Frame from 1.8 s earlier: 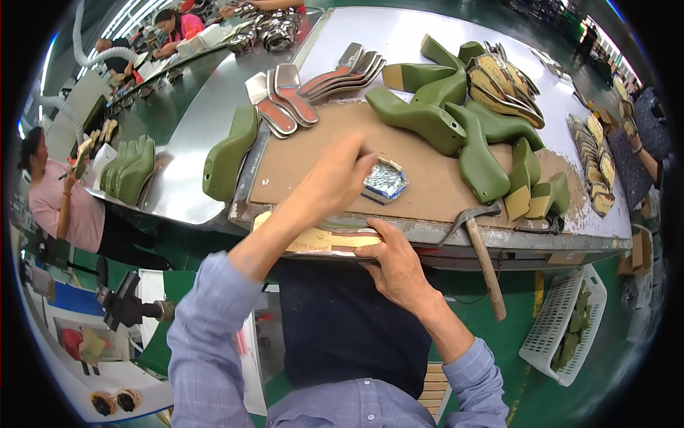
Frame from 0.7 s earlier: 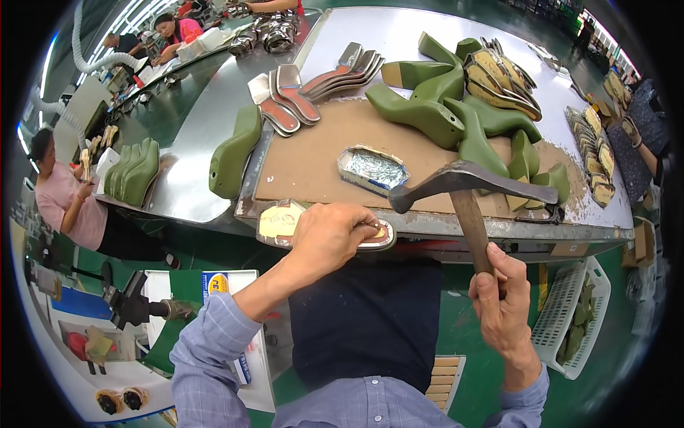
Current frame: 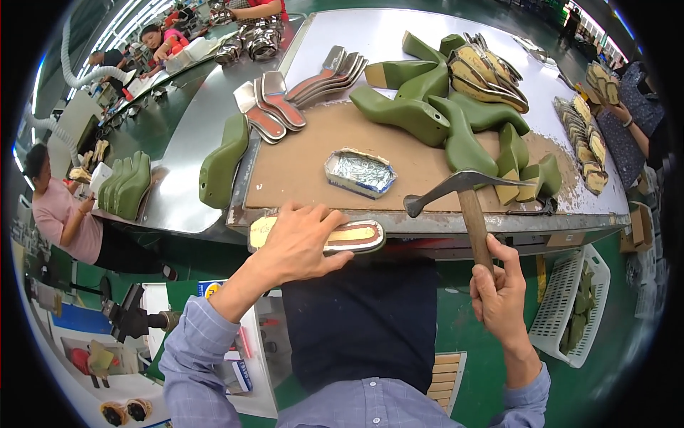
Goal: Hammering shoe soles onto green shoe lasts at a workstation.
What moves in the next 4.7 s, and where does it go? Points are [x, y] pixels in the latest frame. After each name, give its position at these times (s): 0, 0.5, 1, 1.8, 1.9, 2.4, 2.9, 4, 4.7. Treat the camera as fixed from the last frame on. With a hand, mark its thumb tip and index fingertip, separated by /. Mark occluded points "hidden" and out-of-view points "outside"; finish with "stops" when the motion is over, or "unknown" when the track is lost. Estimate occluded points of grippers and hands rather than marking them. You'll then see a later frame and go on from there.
hammer with wooden handle: [472, 217] [421, 225] [438, 217] [456, 216] [415, 228] [437, 196] [444, 204] stops
green shoe last with insole: [317, 235] [313, 237] [307, 236] [320, 236] [315, 238] [232, 181] [191, 170] [158, 173] [158, 173]
green shoe last with insole: [222, 163] [222, 163] [222, 163] [222, 163] [222, 163] [222, 163] [174, 170] [139, 181] [139, 181]
green shoe last: [466, 146] [466, 146] [466, 146] [466, 146] [466, 146] [466, 146] [466, 146] [456, 139] [484, 135]
orange and silver insole: [259, 113] [259, 113] [259, 113] [259, 113] [259, 113] [259, 113] [259, 113] [245, 117] [193, 124]
left hand: [348, 257]/[342, 221] [349, 256]/[342, 223] [348, 257]/[338, 226] [353, 261]/[351, 211] [348, 261]/[345, 212] [250, 212]/[222, 205] [191, 184]/[174, 187] [247, 134]/[243, 134] [216, 143]/[204, 131]
right hand: [473, 270]/[481, 239] [444, 279]/[443, 251] [445, 267]/[452, 237] [458, 266]/[461, 236] [435, 270]/[434, 242] [465, 233]/[468, 210] [468, 233]/[472, 216] [450, 190]/[472, 133] [504, 157]/[490, 150]

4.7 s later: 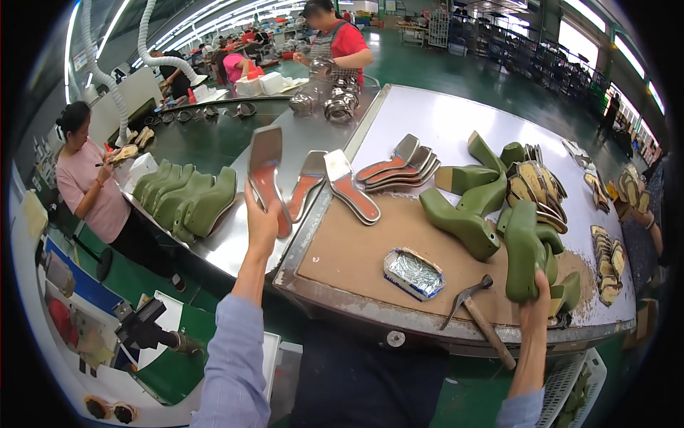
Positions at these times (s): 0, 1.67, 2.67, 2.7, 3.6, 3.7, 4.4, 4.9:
hammer with wooden handle: [478, 316] [478, 316] [494, 316] [494, 317] [556, 329] [537, 344] [454, 345] [497, 301]
green shoe last: [523, 249] [364, 324] [361, 320] [360, 320] [360, 320] [359, 321] [357, 319] [255, 214]
orange and silver insole: [267, 180] [378, 317] [376, 318] [375, 318] [377, 321] [374, 324] [366, 321] hidden
left hand: [279, 199]/[268, 181] [415, 262]/[415, 258] [400, 317]/[399, 314] [400, 317]/[399, 314] [383, 334]/[381, 304] [384, 335]/[383, 304] [387, 333]/[382, 300] [240, 232]/[222, 221]
right hand: [535, 271]/[524, 262] [388, 343]/[396, 317] [492, 361]/[503, 331] [492, 365]/[503, 334] [516, 380]/[545, 354] [502, 377]/[527, 362] [454, 370]/[462, 344] [492, 279]/[509, 258]

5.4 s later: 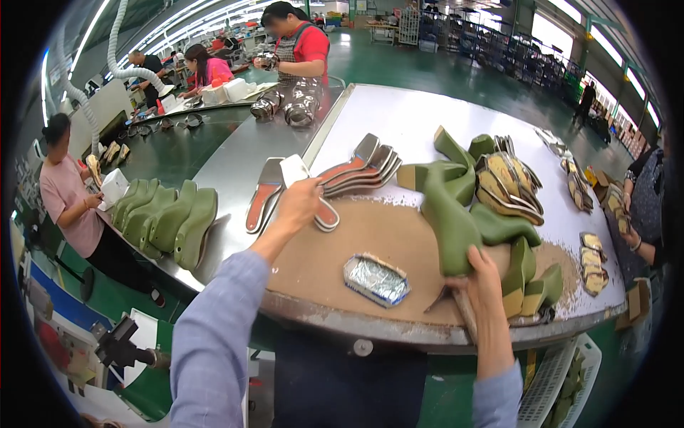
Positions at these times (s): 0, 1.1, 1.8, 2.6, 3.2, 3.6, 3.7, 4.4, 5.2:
hammer with wooden handle: [462, 303] [462, 303] [462, 303] [462, 303] [462, 303] [462, 303] [462, 303] [460, 318] [433, 371]
green shoe last: [451, 223] [459, 332] [323, 285] [330, 341] [324, 343] [317, 343] [321, 342] stops
orange and silver insole: hidden [328, 174] [329, 237] [331, 326] [324, 328] [317, 326] [321, 325] stops
orange and silver insole: hidden [328, 198] [294, 217] stops
left hand: [320, 189]/[319, 181] [328, 193]/[307, 181] [299, 273]/[334, 243] [318, 283]/[333, 263] [393, 258]/[394, 255] [375, 262]/[379, 254] [373, 281]/[379, 273] [358, 334]/[359, 329] [369, 349]/[366, 322]
right hand: [471, 248]/[459, 243] [457, 389]/[444, 331] [343, 354]/[376, 297] [365, 353]/[366, 343] [359, 353]/[361, 341] [359, 353]/[359, 341] [363, 351]/[363, 339] [476, 336]/[475, 313] [438, 388]/[447, 361]

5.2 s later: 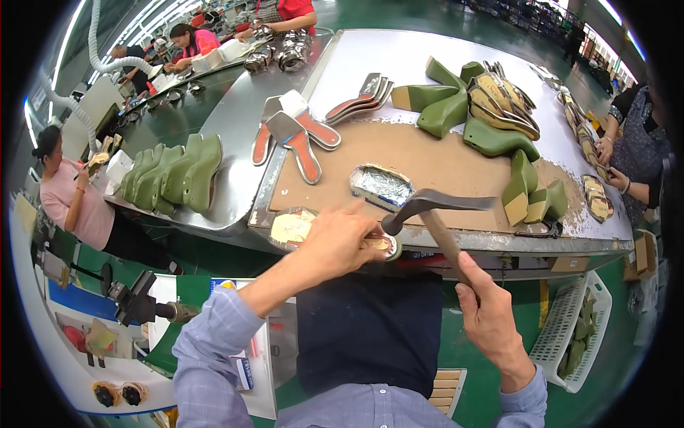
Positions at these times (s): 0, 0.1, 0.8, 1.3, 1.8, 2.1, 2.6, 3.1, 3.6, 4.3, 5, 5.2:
hammer with wooden handle: [441, 235] [474, 229] [486, 238] [438, 227] [481, 205] [479, 204] [472, 194] [478, 209] stops
green shoe last: [333, 245] [337, 248] [336, 250] [332, 244] [218, 171] [216, 164] [202, 169] stops
green shoe last: [444, 113] [444, 113] [444, 113] [444, 113] [444, 113] [444, 113] [444, 113] [451, 109] [332, 198] [339, 249] stops
orange and silver insole: [263, 137] [263, 137] [263, 137] [263, 137] [263, 137] [263, 137] [259, 116] [254, 171] [327, 140] [340, 231] stops
left hand: [380, 255]/[374, 228] [364, 262]/[363, 217] [365, 265]/[361, 233] [365, 263]/[362, 226] [235, 184]/[217, 164] [222, 191]/[204, 183] [249, 132]/[236, 129] [266, 197]/[252, 181] [315, 180]/[359, 180] [325, 199]/[337, 181] [384, 182]/[390, 178] [383, 180]/[383, 177]
right hand: [454, 290]/[457, 253] [475, 292]/[490, 256] [470, 293]/[484, 265] [447, 277]/[453, 248] [492, 236]/[492, 217] [491, 233]/[492, 217] [472, 184]/[492, 163] [440, 132]/[464, 115] [376, 249]/[377, 212] [375, 267]/[376, 241] [371, 266]/[370, 241] [371, 266]/[370, 241]

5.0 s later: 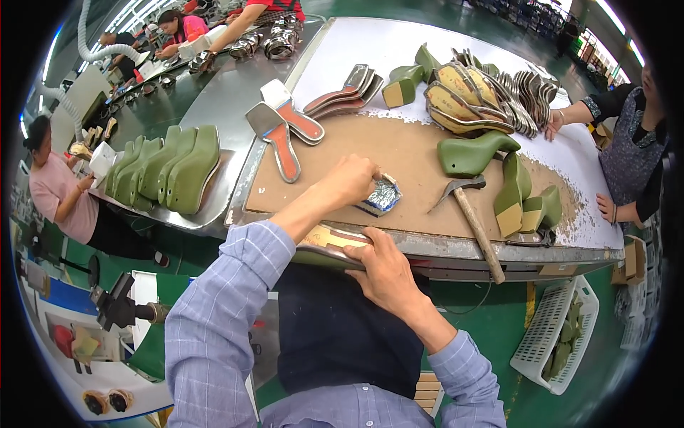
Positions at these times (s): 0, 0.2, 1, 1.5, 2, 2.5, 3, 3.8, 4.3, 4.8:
hammer with wooden handle: [471, 219] [471, 219] [471, 219] [471, 219] [471, 219] [471, 219] [475, 243] [471, 237] [470, 262] [553, 239]
green shoe last: [324, 256] [321, 256] [325, 256] [322, 255] [318, 255] stops
orange and silver insole: [326, 240] [323, 238] [326, 240] [324, 240] [320, 241] [312, 245] [314, 243] [312, 243] [316, 244] [318, 244]
left hand: [369, 182]/[376, 177] [369, 180]/[369, 176] [370, 193]/[371, 187] [368, 183]/[372, 182] [371, 184]/[370, 180] [344, 228]/[340, 222] [362, 238]/[361, 235] [359, 244]/[360, 238] [345, 264]/[344, 227] [348, 264]/[339, 231]
right hand: [352, 273]/[351, 247] [352, 272]/[351, 247] [352, 272]/[351, 247] [352, 272]/[352, 245] [350, 273]/[352, 246] [433, 242]/[448, 207] [481, 273]/[479, 253] [465, 295]/[483, 262] [466, 310]/[479, 275] [504, 320]/[539, 279]

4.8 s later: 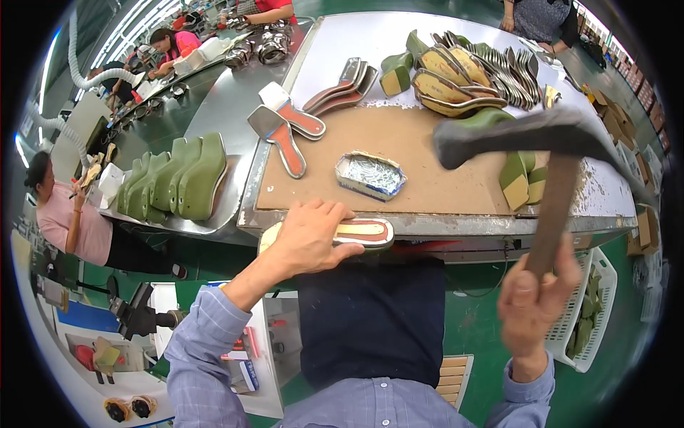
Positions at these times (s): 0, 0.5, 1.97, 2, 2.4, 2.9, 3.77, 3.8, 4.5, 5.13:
hammer with wooden handle: [554, 198] [408, 232] [481, 198] [481, 198] [481, 198] [481, 198] [481, 198] [481, 198] [481, 198] [477, 215]
green shoe last: [326, 241] [324, 239] [224, 180] stops
green shoe last: [481, 118] [481, 118] [500, 150] [501, 152] [431, 129] [323, 218] [328, 247] [328, 248] [321, 241] [321, 241]
orange and silver insole: [337, 86] [337, 86] [327, 82] [333, 79] [342, 88] [302, 188] [328, 234] [328, 235] [320, 232] [321, 232]
left hand: [358, 250]/[347, 219] [357, 250]/[345, 219] [324, 97]/[315, 86] [323, 94]/[314, 81] [346, 94]/[348, 89] [239, 173]/[271, 137] [385, 174]/[385, 171] [385, 174]/[385, 171] [363, 232]/[361, 227] [369, 234]/[363, 229]
right hand: [515, 286]/[545, 239] [433, 278]/[428, 243] [512, 135]/[490, 137] [520, 140]/[495, 139] [411, 133]/[437, 93] [378, 247]/[389, 214] [370, 261]/[364, 237] [370, 261]/[364, 236] [442, 226]/[448, 193] [488, 261]/[489, 227]

